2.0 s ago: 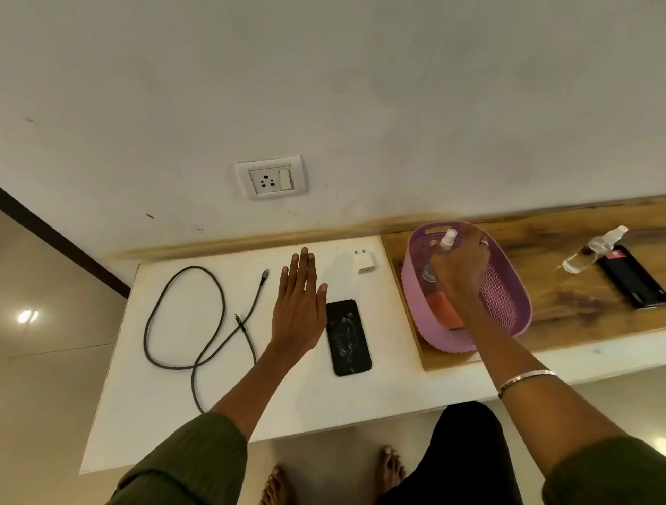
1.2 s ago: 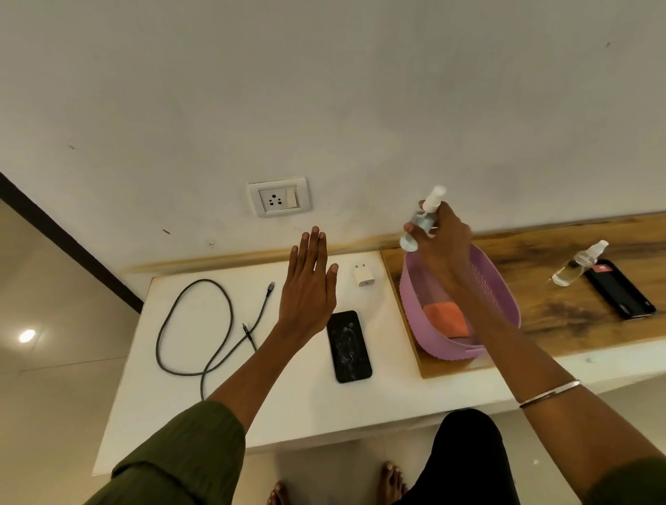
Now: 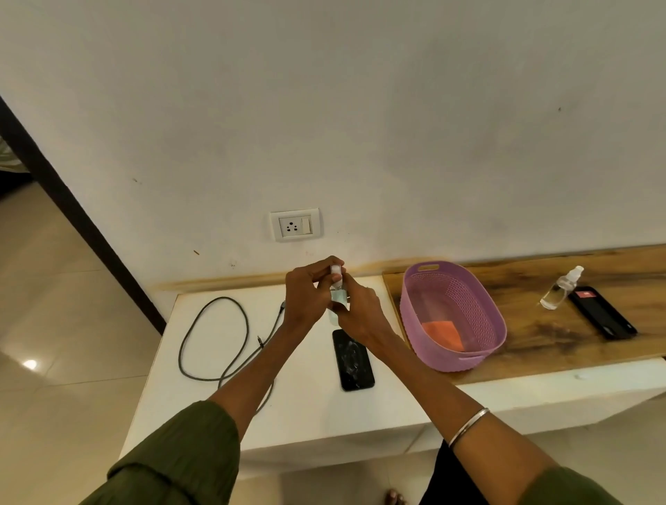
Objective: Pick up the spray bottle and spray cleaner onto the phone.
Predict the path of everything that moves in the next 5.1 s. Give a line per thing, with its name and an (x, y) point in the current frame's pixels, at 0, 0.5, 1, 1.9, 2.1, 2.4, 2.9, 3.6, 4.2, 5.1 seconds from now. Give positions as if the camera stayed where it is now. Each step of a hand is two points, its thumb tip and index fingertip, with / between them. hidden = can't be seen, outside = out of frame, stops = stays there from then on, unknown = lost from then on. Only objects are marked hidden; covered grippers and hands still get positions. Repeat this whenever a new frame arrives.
clear spray bottle with pale blue liquid: (338, 294) (339, 297) (361, 305) (369, 322) (368, 322) (376, 317) (388, 321) (383, 345) (387, 343) (400, 349)
small transparent bottle cap: (336, 270) (333, 260) (315, 273) (293, 333) (293, 334) (295, 336) stops
left hand: (333, 273)/(342, 268) (337, 265)/(334, 257) (322, 280)/(317, 272) (292, 342)/(292, 333) (291, 343)/(290, 329) (308, 346)/(293, 321) (355, 382)/(330, 328) (357, 391)/(334, 316) (356, 390)/(335, 318) (352, 384)/(329, 314)
right hand: (325, 304)/(336, 284) (326, 304)/(338, 294) (352, 305)/(368, 272) (363, 324)/(374, 295) (362, 323)/(373, 294) (370, 315)/(379, 283) (378, 318)/(385, 289) (369, 348)/(369, 320) (369, 354)/(378, 334) (387, 348)/(399, 323)

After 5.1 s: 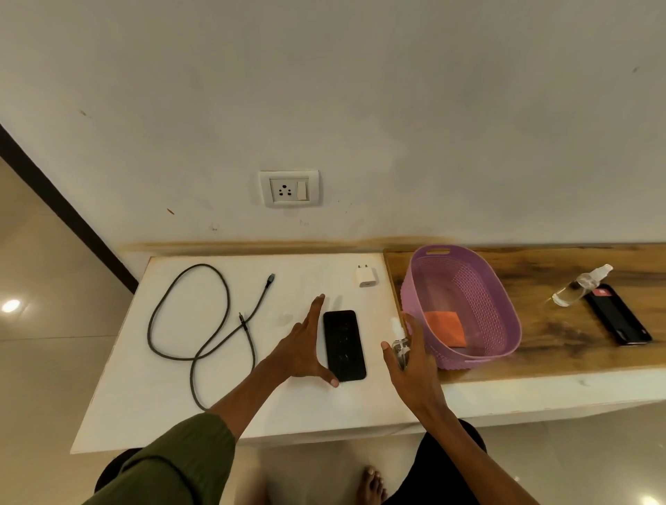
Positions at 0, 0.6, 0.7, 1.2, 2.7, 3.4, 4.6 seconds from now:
clear spray bottle with pale blue liquid: (401, 347) (376, 324) (373, 317) (342, 286) (312, 289) (327, 285) (349, 283)
small transparent bottle cap: (285, 321) (281, 318) (280, 316) (299, 244) (304, 241) (318, 241) (350, 239)
left hand: (342, 378)/(322, 296) (282, 327)/(283, 311) (281, 321)/(283, 310) (304, 251)/(303, 240) (303, 240)/(318, 238) (321, 239)/(318, 235) (329, 249)/(338, 240)
right hand: (385, 343)/(401, 315) (359, 320)/(371, 298) (357, 315)/(369, 293) (330, 282)/(333, 266) (303, 260)/(297, 263) (314, 256)/(309, 257) (351, 252)/(343, 253)

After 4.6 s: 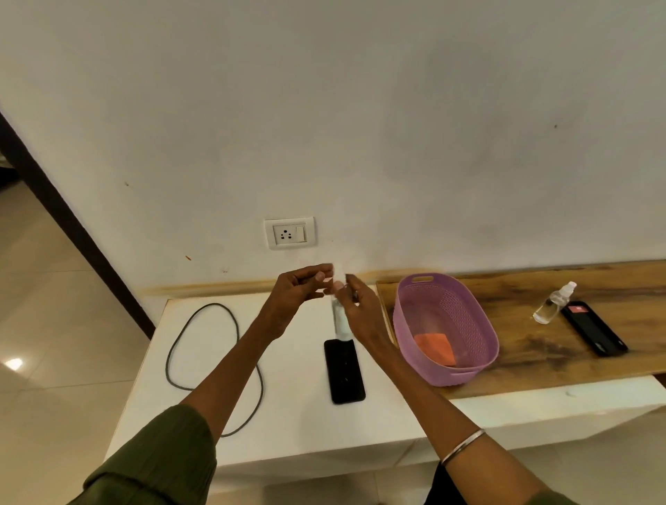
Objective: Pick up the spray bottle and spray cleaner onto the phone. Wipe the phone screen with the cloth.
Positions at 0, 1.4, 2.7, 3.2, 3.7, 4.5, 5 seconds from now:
clear spray bottle with pale blue liquid: (342, 307) (423, 300) (417, 296) stops
small transparent bottle cap: (339, 270) (431, 280) stops
orange cloth: (436, 349) (436, 349) (412, 274) (342, 320) (349, 334) (364, 385) (365, 397)
left hand: (324, 279)/(331, 272) (336, 403)/(312, 333) (343, 400)/(323, 331) stops
right hand: (341, 280)/(336, 282) (422, 296)/(426, 288) (416, 275)/(415, 273) (340, 329)/(349, 329) (345, 350)/(350, 341) (375, 417)/(371, 376) (366, 497)/(364, 393)

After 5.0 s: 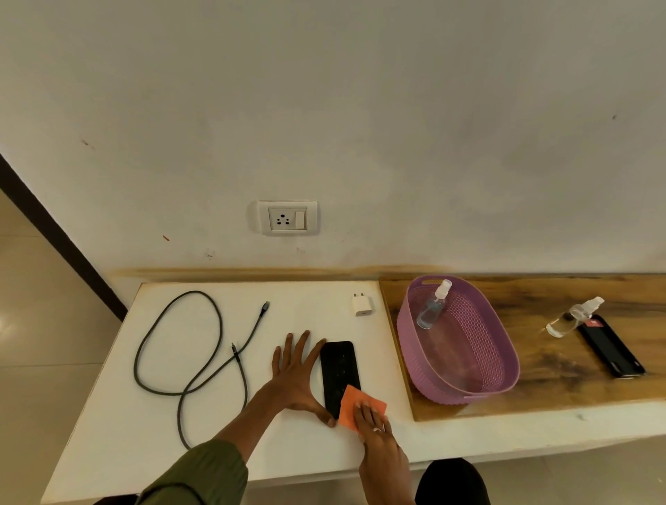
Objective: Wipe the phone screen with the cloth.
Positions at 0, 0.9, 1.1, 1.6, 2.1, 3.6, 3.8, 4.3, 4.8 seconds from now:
orange cloth: (361, 409) (340, 404) (336, 394) (332, 357) (344, 351) (336, 371) (336, 373) (343, 375) (344, 373)
right hand: outside/(359, 404) (338, 421)/(337, 383) (339, 465)/(335, 415) (325, 407)/(324, 374) (343, 379)/(340, 345) (337, 399)/(332, 360) (345, 402)/(333, 362) (348, 401)/(338, 363) (361, 398)/(344, 360)

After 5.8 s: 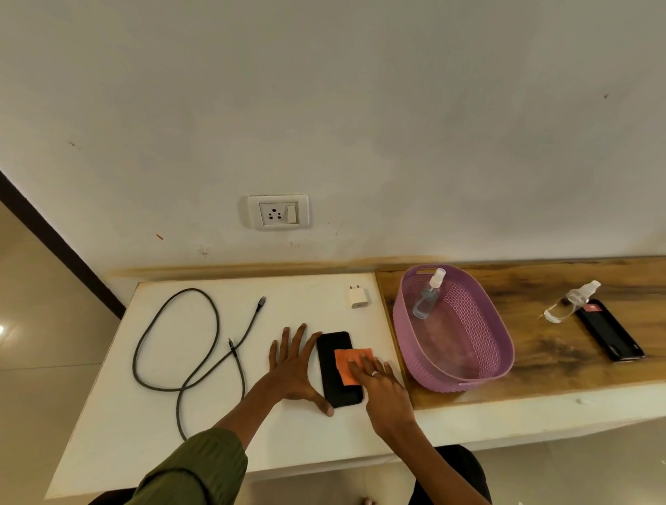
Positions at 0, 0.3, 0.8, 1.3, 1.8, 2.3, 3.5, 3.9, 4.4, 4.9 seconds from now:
orange cloth: (355, 367) (338, 382) (358, 377) (341, 394) (361, 391) (348, 406) (324, 358) (325, 355) (337, 343) (350, 364)
right hand: (369, 388)/(355, 351) (356, 403)/(335, 369) (381, 396)/(360, 359) (347, 437)/(335, 389) (378, 420)/(362, 377) (342, 465)/(340, 403) (325, 377)/(315, 350) (332, 369)/(319, 343) (350, 360)/(344, 335) (376, 378)/(356, 346)

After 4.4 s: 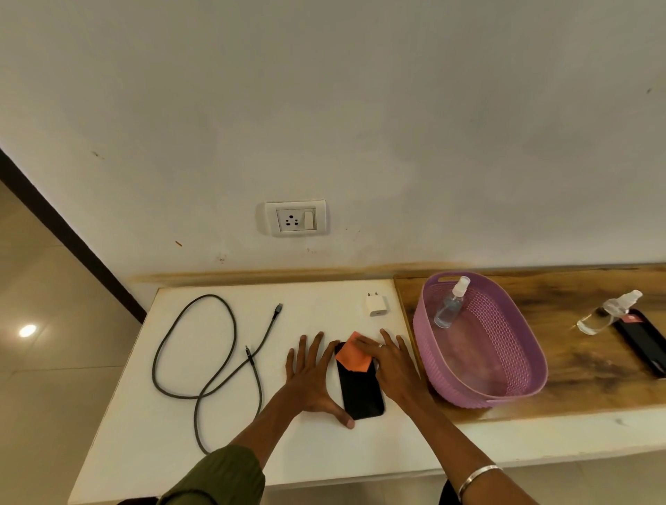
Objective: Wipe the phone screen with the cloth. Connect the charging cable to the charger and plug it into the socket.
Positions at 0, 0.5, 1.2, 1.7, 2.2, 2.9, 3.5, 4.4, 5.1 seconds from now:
orange cloth: (356, 353) (370, 376) (380, 425) (378, 409) (405, 362) (458, 340) (455, 361) (470, 364) (470, 364)
left hand: (355, 423)/(334, 337) (355, 422)/(334, 337) (354, 424)/(335, 337) (354, 424)/(335, 336) (348, 434)/(324, 340) (347, 427)/(318, 347) (347, 427)/(319, 346) (347, 427)/(317, 348) (258, 381)/(245, 354)
right hand: (369, 371)/(362, 345) (397, 390)/(375, 356) (408, 438)/(388, 398) (414, 429)/(385, 385) (435, 377)/(415, 336) (460, 342)/(445, 322) (451, 352)/(453, 352) (479, 336)/(467, 325) (395, 316)/(382, 305)

